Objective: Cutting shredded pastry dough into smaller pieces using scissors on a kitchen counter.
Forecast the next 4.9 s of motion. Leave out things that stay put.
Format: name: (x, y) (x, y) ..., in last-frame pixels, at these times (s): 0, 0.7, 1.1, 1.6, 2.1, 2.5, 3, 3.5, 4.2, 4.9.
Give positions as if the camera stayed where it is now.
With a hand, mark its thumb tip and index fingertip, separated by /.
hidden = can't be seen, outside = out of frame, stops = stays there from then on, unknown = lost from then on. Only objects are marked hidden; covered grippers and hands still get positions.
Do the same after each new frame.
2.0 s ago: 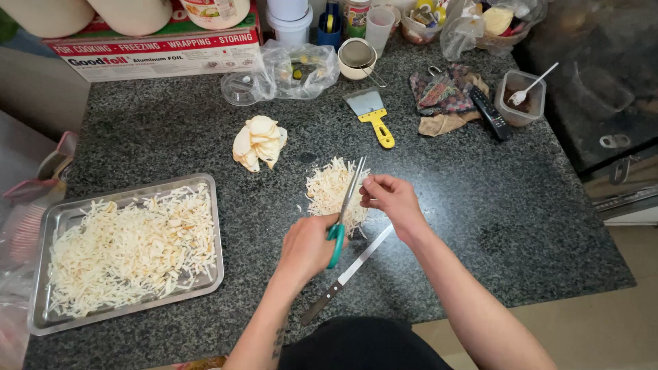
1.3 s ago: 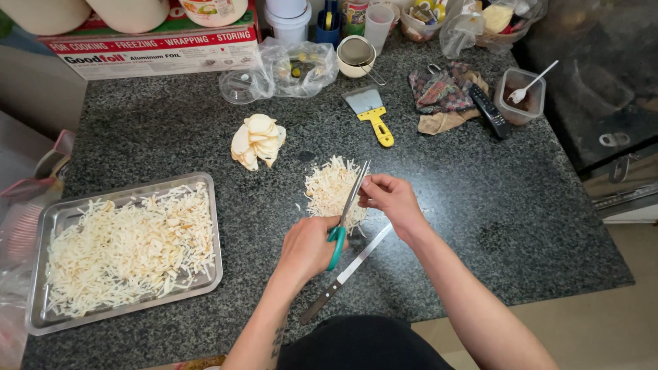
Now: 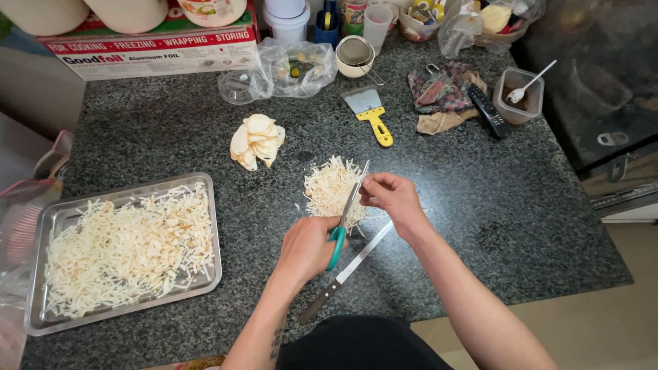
left hand: (346, 241)/(339, 245) (349, 240)/(342, 240) (345, 240)/(340, 242) (349, 239)/(345, 235) (348, 239)/(340, 240) (349, 239)/(345, 224) (346, 240)/(341, 242) (349, 239)/(346, 227) (343, 236)/(342, 225) (346, 240)/(342, 241)

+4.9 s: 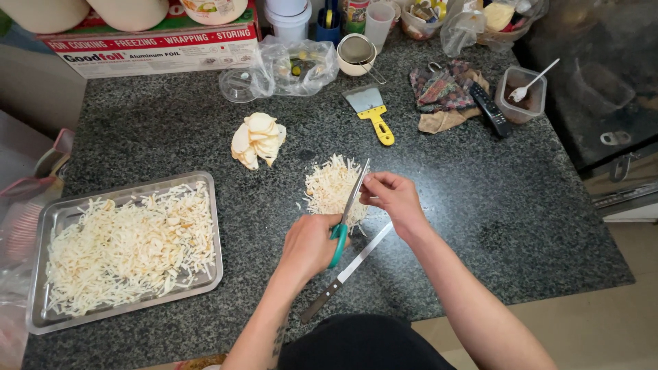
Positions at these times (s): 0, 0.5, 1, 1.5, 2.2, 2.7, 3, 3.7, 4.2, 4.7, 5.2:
teal-handled scissors: (345, 216) (344, 216) (344, 216) (344, 215) (339, 213) (343, 216) (343, 214) (344, 216) (344, 217) (335, 214) (320, 203)
left hand: (347, 239)/(342, 239) (348, 237)/(346, 228) (347, 239)/(340, 242) (347, 238)/(343, 232) (346, 236)/(341, 235) (348, 239)/(340, 242) (348, 237)/(341, 238) (348, 237)/(343, 235) (349, 239)/(340, 244) (331, 235)/(333, 231) (301, 216)/(303, 196)
right hand: (365, 178)/(362, 180) (364, 178)/(362, 178) (366, 179)/(362, 181) (366, 179)/(364, 179) (365, 178)/(363, 180) (364, 180)/(363, 181) (365, 179)/(363, 180) (366, 179)/(363, 179) (365, 180)/(362, 180) (364, 176)/(362, 182) (344, 197)/(339, 176)

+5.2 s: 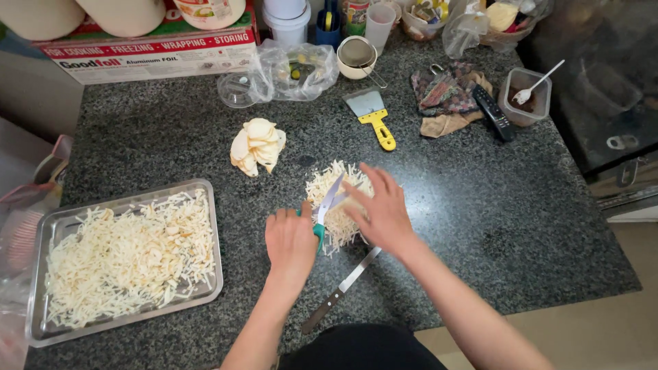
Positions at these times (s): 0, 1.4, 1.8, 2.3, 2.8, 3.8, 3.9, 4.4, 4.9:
teal-handled scissors: (322, 212) (266, 201) (282, 224) (302, 225) (302, 221) (278, 225) (300, 222) (343, 214) (345, 213)
round pastry dough slice: hidden hidden (320, 125) (344, 118) (344, 127) (388, 192) (386, 191) (385, 181) (381, 182)
left hand: (303, 225)/(304, 205) (279, 217)/(258, 198) (300, 225)/(266, 206) (323, 230)/(286, 206) (321, 230)/(287, 205) (292, 232)/(281, 220) (313, 238)/(296, 220) (345, 235)/(341, 216) (344, 234)/(341, 231)
right hand: (346, 207)/(341, 185) (358, 198)/(355, 188) (353, 182)/(352, 161) (350, 129)/(358, 97) (354, 133)/(354, 108) (384, 191)/(383, 185) (381, 189)/(378, 182) (378, 178)/(374, 178) (373, 179)/(370, 179)

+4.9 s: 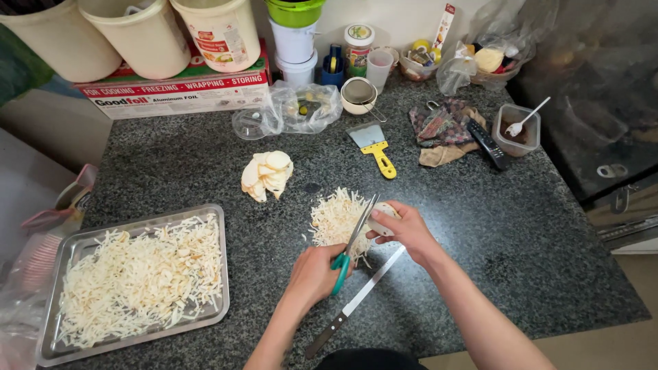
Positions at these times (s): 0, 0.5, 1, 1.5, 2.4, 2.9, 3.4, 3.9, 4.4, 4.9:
left hand: (348, 268)/(346, 265) (347, 268)/(348, 265) (344, 272)/(345, 269) (351, 272)/(342, 276) (346, 273)/(347, 270) (346, 267)/(342, 248) (350, 272)/(344, 272) (343, 270)/(341, 264) (346, 267)/(350, 263) (345, 268)/(342, 268)

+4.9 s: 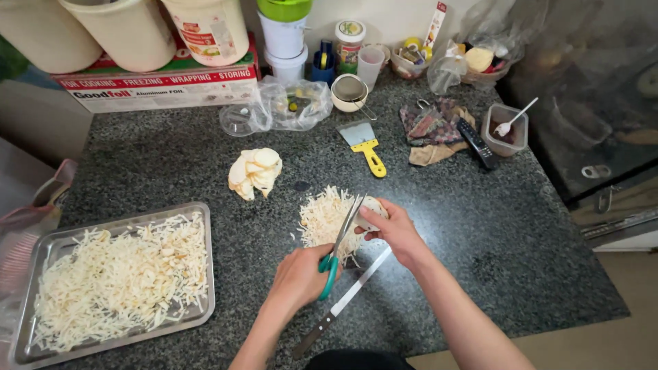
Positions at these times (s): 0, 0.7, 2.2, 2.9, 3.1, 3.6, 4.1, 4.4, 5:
left hand: (335, 270)/(331, 270) (335, 266)/(335, 253) (332, 272)/(329, 256) (333, 272)/(337, 263) (333, 268)/(332, 260) (340, 276)/(338, 260) (339, 270)/(338, 268) (332, 275)/(329, 250) (334, 279)/(333, 273)

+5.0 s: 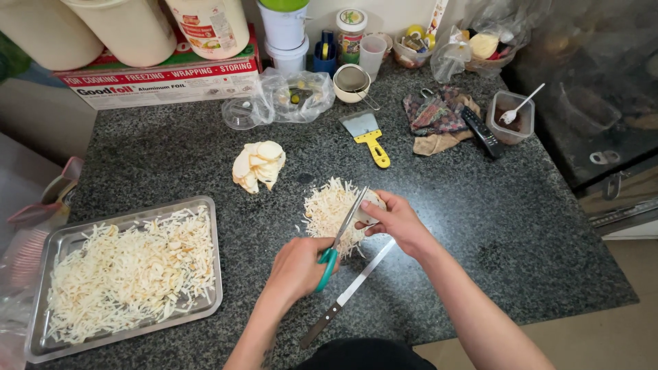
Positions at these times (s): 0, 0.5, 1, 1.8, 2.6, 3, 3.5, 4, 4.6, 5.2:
left hand: (337, 266)/(336, 261) (330, 256)/(330, 237) (338, 266)/(337, 248) (334, 259)/(332, 240) (337, 265)/(333, 262) (334, 262)/(333, 239) (341, 263)/(340, 252) (335, 253)/(336, 241) (342, 264)/(340, 247) (336, 257)/(332, 235)

